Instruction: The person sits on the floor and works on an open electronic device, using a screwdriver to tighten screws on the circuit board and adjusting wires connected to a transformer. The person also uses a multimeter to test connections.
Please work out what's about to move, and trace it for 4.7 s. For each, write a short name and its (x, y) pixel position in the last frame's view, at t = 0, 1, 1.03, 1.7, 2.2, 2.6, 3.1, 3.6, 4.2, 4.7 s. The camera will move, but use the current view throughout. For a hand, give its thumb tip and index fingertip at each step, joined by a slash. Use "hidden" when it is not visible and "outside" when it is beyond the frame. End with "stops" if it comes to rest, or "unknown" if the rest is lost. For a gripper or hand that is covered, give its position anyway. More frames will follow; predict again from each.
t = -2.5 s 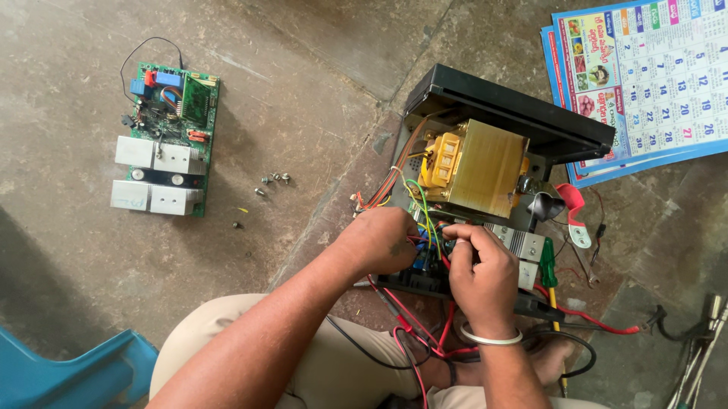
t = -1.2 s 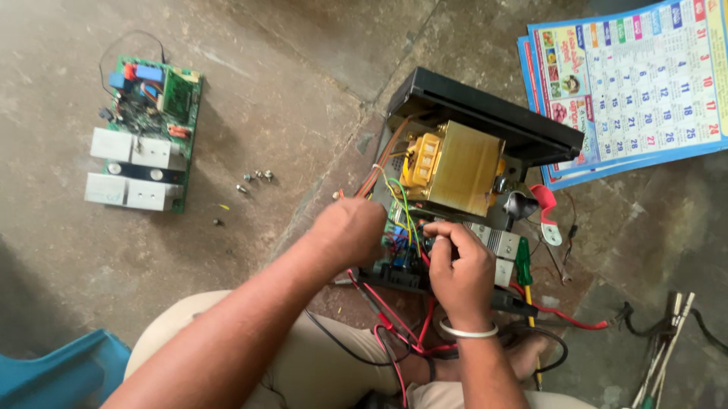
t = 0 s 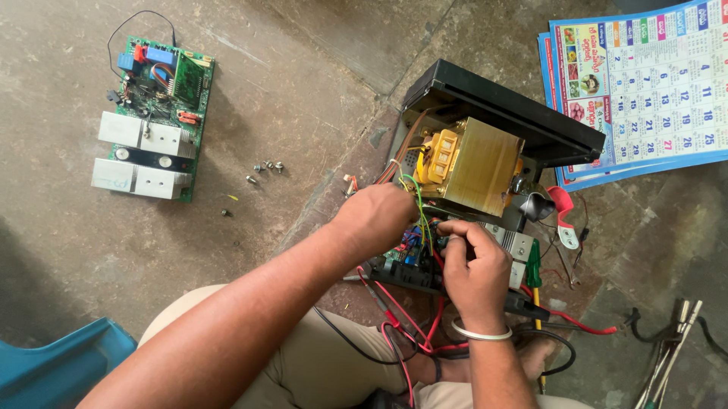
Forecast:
left hand: (394, 223)/(404, 224) (398, 224)/(402, 225) (399, 222)/(402, 224) (406, 212)/(404, 217) (407, 209)/(407, 213) (396, 220)/(408, 219) (351, 193)/(350, 181) (360, 208)/(348, 204) (375, 225)/(373, 207) (394, 217)/(377, 208)

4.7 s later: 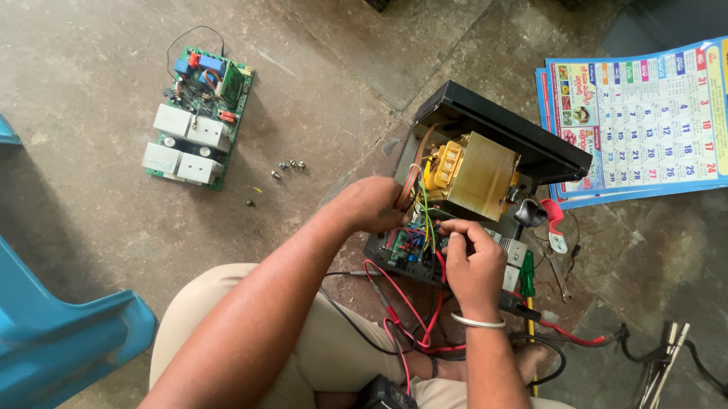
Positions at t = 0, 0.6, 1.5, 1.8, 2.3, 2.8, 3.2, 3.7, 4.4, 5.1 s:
bundle of brown and orange transformer wires: (412, 178) (415, 177) (424, 180) (422, 181) (429, 181) (431, 183) (426, 182) (423, 186) stops
left hand: (405, 220)/(390, 212) (414, 223)/(403, 214) (412, 229)/(411, 213) (415, 229)/(409, 217) (412, 226)/(409, 214) (414, 221)/(413, 213) (418, 218)/(409, 209) (407, 225)/(408, 217) (403, 212)/(403, 208) (380, 213)/(376, 217)

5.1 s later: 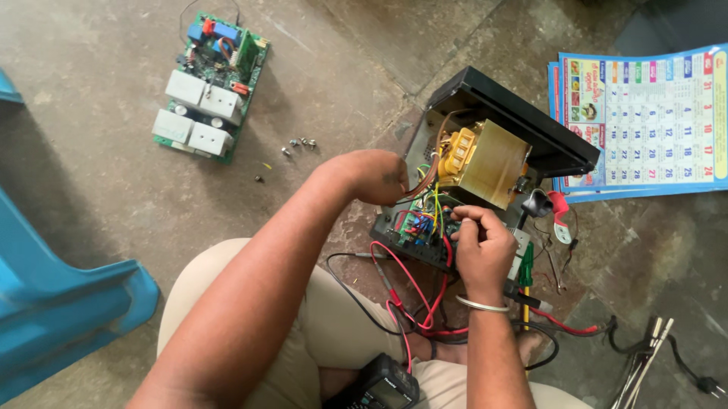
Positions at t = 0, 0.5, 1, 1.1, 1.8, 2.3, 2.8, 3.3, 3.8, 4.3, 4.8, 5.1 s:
bundle of brown and orange transformer wires: (432, 169) (423, 166) (424, 164) (423, 165) (423, 160) (424, 142) (429, 157) (428, 156) (413, 159) (437, 171) stops
left hand: (391, 196)/(386, 200) (390, 211)/(391, 199) (390, 197)/(388, 192) (390, 199)/(388, 190) (406, 207)/(399, 200) (419, 192)/(414, 193) (418, 208)/(414, 204) (413, 204)/(411, 202) (390, 202)/(389, 196) (413, 212)/(411, 207) (409, 209)/(412, 200) (411, 219)/(416, 202)
right hand: (469, 217)/(459, 209) (469, 216)/(458, 209) (467, 217)/(457, 209) (467, 217)/(456, 209) (464, 214)/(454, 206) (463, 188)/(453, 187) (460, 204)/(450, 202) (463, 214)/(454, 212) (455, 220)/(445, 212) (467, 225)/(458, 216) (463, 220)/(454, 210) (463, 220)/(454, 210)

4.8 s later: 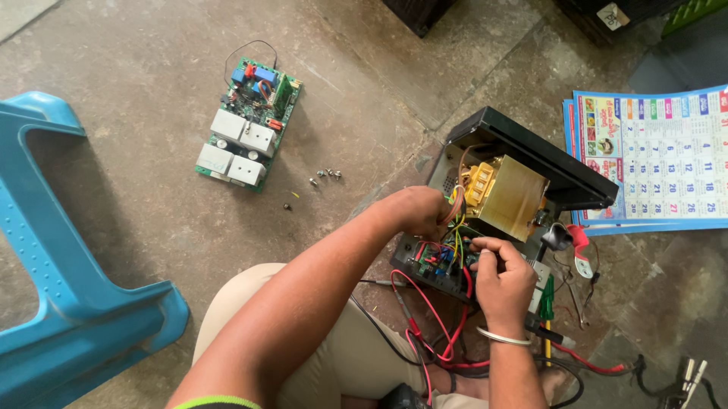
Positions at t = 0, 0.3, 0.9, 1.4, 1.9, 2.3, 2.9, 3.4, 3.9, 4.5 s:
bundle of brown and orange transformer wires: (458, 198) (459, 200) (457, 198) (463, 195) (471, 194) (471, 195) (472, 193) (474, 192) (472, 194) (469, 198)
left hand: (434, 239)/(437, 230) (436, 249)/(440, 232) (435, 243)/(441, 232) (435, 250)/(445, 232) (443, 242)/(451, 230) stops
right hand: (488, 249)/(478, 240) (488, 249)/(478, 240) (467, 248)/(467, 238) (445, 248)/(444, 235) (455, 238)/(465, 233) (460, 241)/(472, 232) stops

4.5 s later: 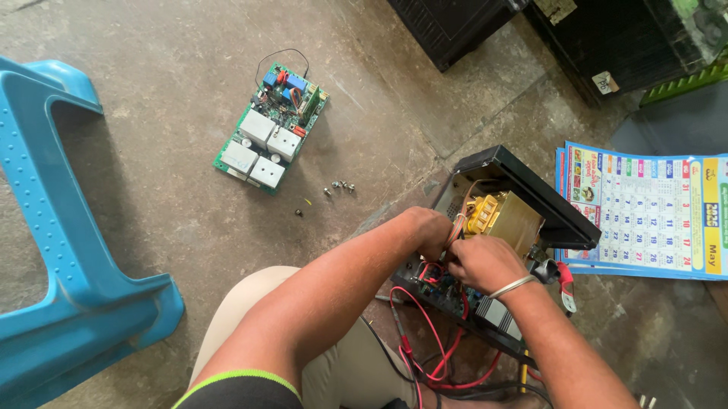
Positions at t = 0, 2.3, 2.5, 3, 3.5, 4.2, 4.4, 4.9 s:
bundle of brown and orange transformer wires: (458, 225) (441, 221) (446, 223) (451, 224) stops
left hand: (432, 264)/(440, 255) (421, 275)/(416, 261) (434, 279)/(417, 269) (436, 278)/(426, 267) (435, 271)/(435, 261) (446, 272)/(435, 259) (440, 267)/(434, 254) (438, 267)/(431, 254)

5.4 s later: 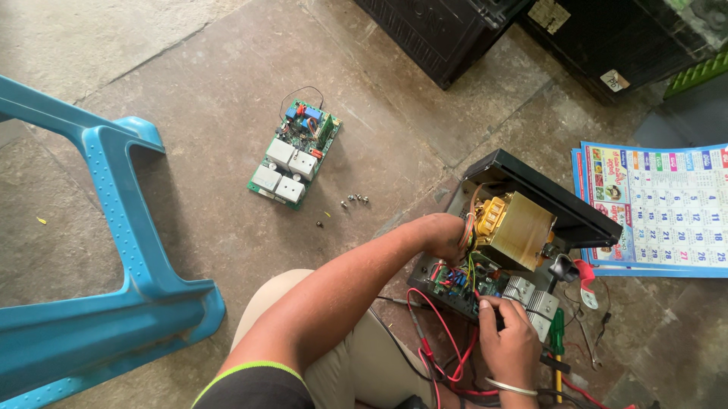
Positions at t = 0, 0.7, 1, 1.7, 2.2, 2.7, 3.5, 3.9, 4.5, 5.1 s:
left hand: (456, 262)/(451, 254) (454, 266)/(453, 254) (453, 268)/(455, 258) (451, 269)/(454, 259) (454, 266)/(456, 257) (451, 270)/(456, 258) (450, 266)/(456, 250) (455, 269)/(463, 246) (455, 269)/(449, 265) (458, 277)/(446, 269)

